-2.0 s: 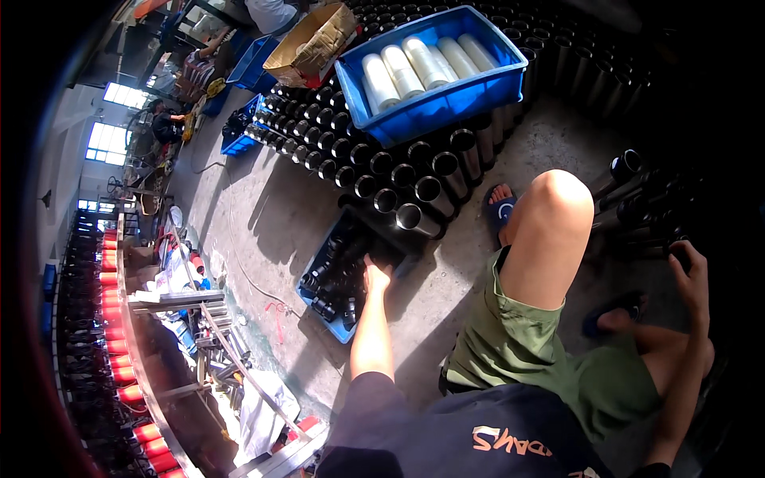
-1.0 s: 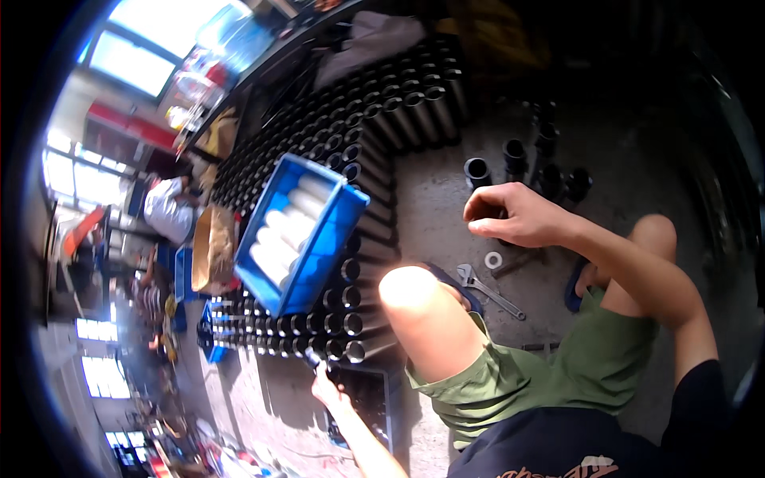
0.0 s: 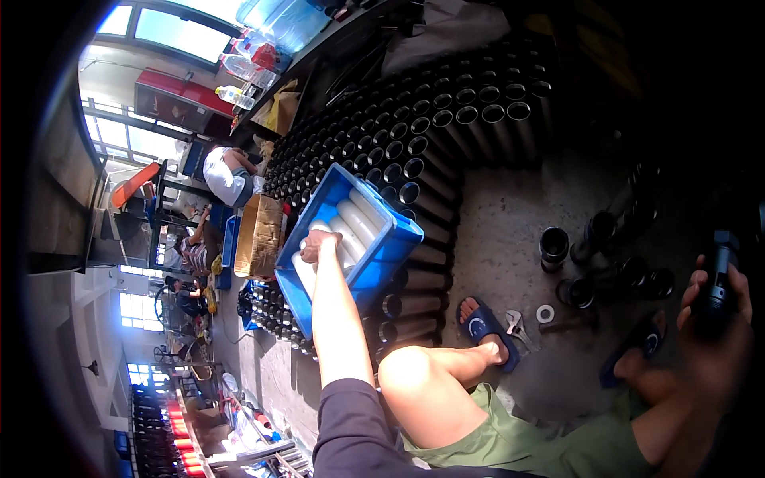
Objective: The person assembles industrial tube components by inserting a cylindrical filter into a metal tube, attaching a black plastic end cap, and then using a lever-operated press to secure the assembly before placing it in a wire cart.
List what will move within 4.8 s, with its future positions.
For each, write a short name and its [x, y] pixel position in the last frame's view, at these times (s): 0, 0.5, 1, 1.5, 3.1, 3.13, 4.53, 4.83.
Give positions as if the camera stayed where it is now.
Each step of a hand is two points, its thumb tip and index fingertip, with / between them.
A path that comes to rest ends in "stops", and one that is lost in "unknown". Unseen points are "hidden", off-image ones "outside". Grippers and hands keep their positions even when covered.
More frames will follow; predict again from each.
black plastic end cap: [717, 287] [724, 309] [735, 317] [745, 326] [752, 316] stops
cream cylindrical filter: [327, 244] [361, 219] [337, 157] [473, 75] [494, 86] stops
left hand: [336, 237]/[323, 240] [364, 232]/[342, 232] [354, 153]/[341, 154] [485, 71]/[464, 75] [508, 88]/[492, 81] [506, 88]/[491, 82] [517, 90]/[498, 79] [511, 87]/[492, 76]
right hand: [729, 272]/[703, 256] [737, 293]/[713, 272] unknown

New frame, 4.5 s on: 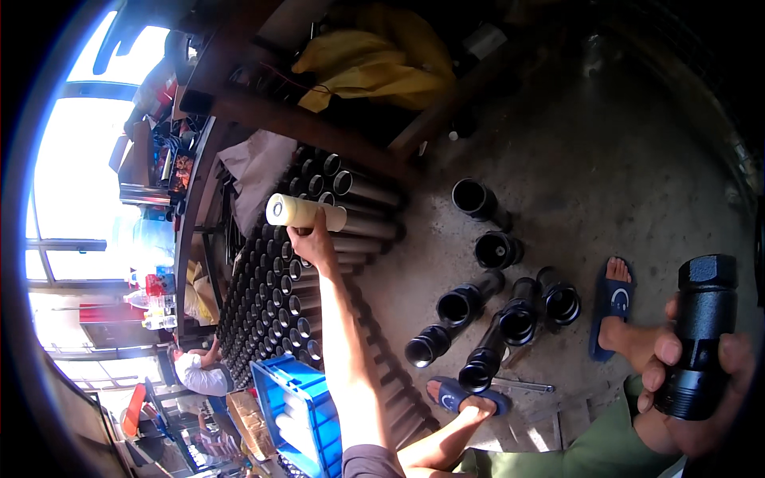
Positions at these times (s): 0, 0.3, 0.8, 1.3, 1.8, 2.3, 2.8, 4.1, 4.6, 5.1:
black plastic end cap: [697, 337] [694, 344] [695, 347] [691, 347] [625, 425] [565, 403] [595, 417] outside outside [556, 436]
cream cylindrical filter: [307, 214] [306, 213] [310, 222] [307, 229] [273, 334] [426, 421] [546, 385] [565, 388] [561, 390] [558, 373]
steel tube with black base: [369, 227] [369, 227] [375, 230] [372, 232] [362, 339] [474, 439] [540, 394] [546, 395] [545, 394] [554, 374]
left hand: [322, 208]/[303, 209] [317, 208]/[300, 208] [353, 213]/[332, 226] [351, 215]/[329, 233] [331, 323]/[316, 323] [479, 427]/[458, 421] [558, 389]/[537, 386] [565, 398]/[542, 388] [564, 399]/[543, 387] [567, 387]/[529, 366]
right hand: [736, 337]/[674, 298] [737, 339]/[673, 305] [717, 332]/[674, 310] [703, 322]/[657, 310] [633, 429]/[595, 397] [555, 410]/[551, 389] [582, 422]/[580, 406] outside outside/[529, 462] [538, 446]/[540, 421]

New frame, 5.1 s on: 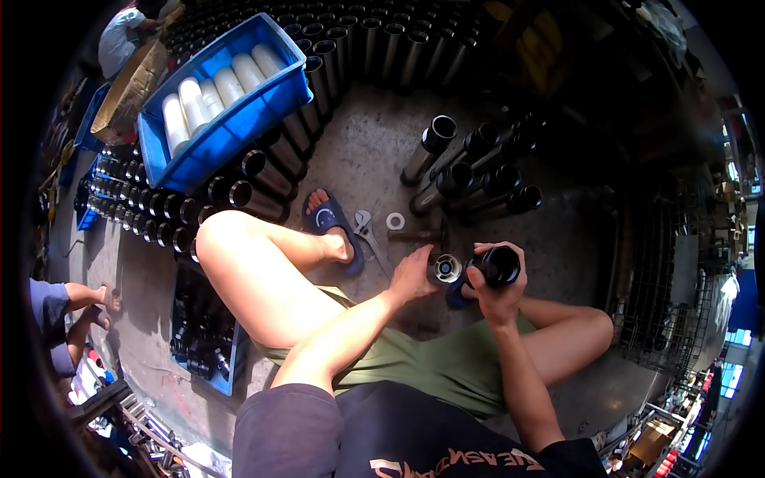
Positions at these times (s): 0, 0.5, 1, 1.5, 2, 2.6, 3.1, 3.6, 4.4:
black plastic end cap: [496, 266] [511, 265] [570, 223] [609, 219] [614, 214] [604, 205] [614, 244] [622, 241] [621, 229]
cream cylindrical filter: [446, 268] [451, 252] hidden hidden hidden hidden hidden hidden hidden
steel tube with black base: [435, 270] [438, 257] [482, 239] [523, 243] [516, 246] [504, 264] [506, 308] [514, 321] [521, 305]
left hand: [442, 286]/[432, 243] [446, 270]/[442, 248] [470, 261]/[470, 224] [493, 271]/[489, 232] [477, 272]/[494, 237] [489, 282]/[492, 256] [462, 317]/[496, 292] [473, 324]/[509, 305] [485, 319]/[515, 300]
right hand: [472, 269]/[490, 245] [518, 249]/[516, 242] [553, 214]/[564, 204] [600, 199]/[592, 190] [607, 208]/[599, 190] [596, 198]/[597, 183] [595, 271]/[595, 208] [613, 280]/[597, 201] [614, 269]/[608, 199]

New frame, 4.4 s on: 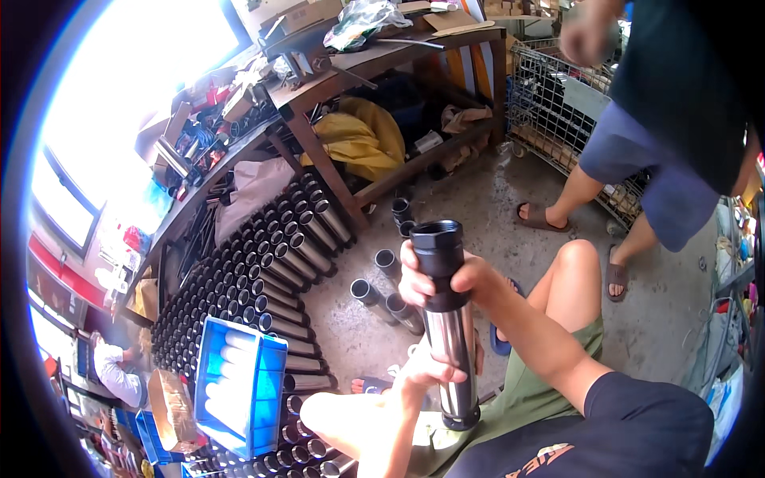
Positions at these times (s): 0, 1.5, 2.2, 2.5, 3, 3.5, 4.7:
black plastic end cap: [440, 263] [458, 245] [433, 246] [455, 252] [434, 260] [431, 265] [407, 255]
steel tube with black base: [453, 358] [449, 323] [441, 322] [455, 339] [444, 352] [451, 355] [434, 342]
left hand: [458, 378]/[476, 342] [470, 334]/[449, 317] [467, 327]/[444, 311] [481, 344]/[466, 318] [457, 359]/[450, 339] [450, 366]/[452, 335] [444, 335]/[440, 326]
right hand: [464, 286]/[413, 264] [440, 260]/[440, 233] [415, 261]/[416, 242] [446, 265]/[418, 242] [427, 276]/[398, 255] [429, 284]/[395, 265] [399, 266]/[399, 248]

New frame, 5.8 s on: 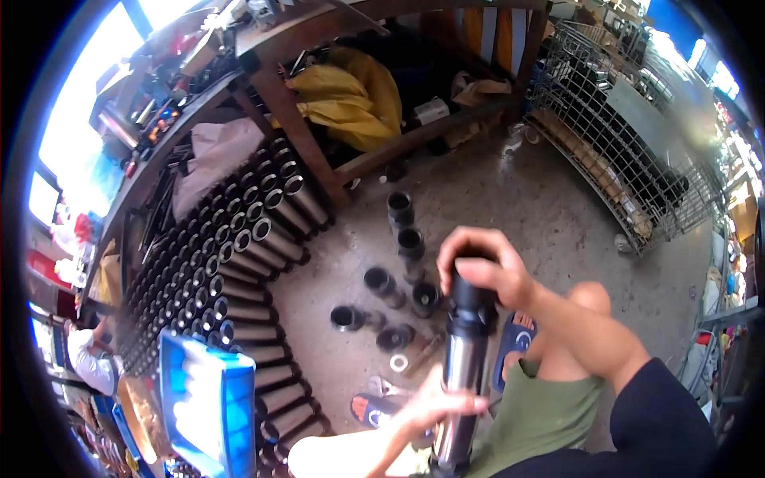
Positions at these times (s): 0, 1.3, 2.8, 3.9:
black plastic end cap: [473, 296] hidden outside hidden
long metal lever rod: [362, 16] [362, 16] [474, 7] outside

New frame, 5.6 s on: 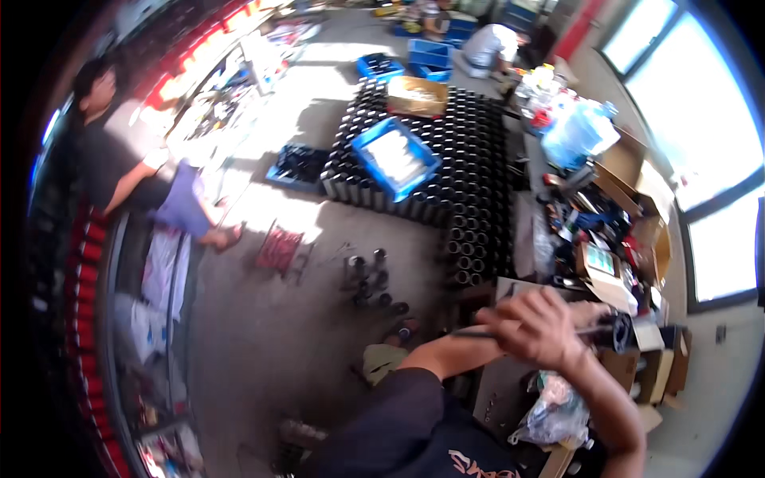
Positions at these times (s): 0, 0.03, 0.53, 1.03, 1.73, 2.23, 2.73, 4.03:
steel tube with black base: [588, 325] [601, 334] [595, 324] [584, 317] [582, 327] [584, 333] [584, 332] [598, 344]
long metal lever rod: [562, 331] [569, 330] [620, 320] [608, 334] [600, 329] [601, 340] [601, 346] [626, 348]
left hand: [593, 339]/[607, 315] [595, 344]/[609, 320] [584, 342]/[604, 311] [584, 342]/[599, 312] [573, 345]/[593, 319] [589, 351]/[601, 321] [578, 352]/[593, 325] [595, 367]/[611, 345]
right hand: [508, 334]/[491, 319] [524, 305]/[509, 289] [616, 366]/[622, 361] [520, 405]/[512, 390] [609, 389]/[621, 382] [499, 380]/[482, 360] [634, 308]/[636, 304] [659, 341]/[663, 332]

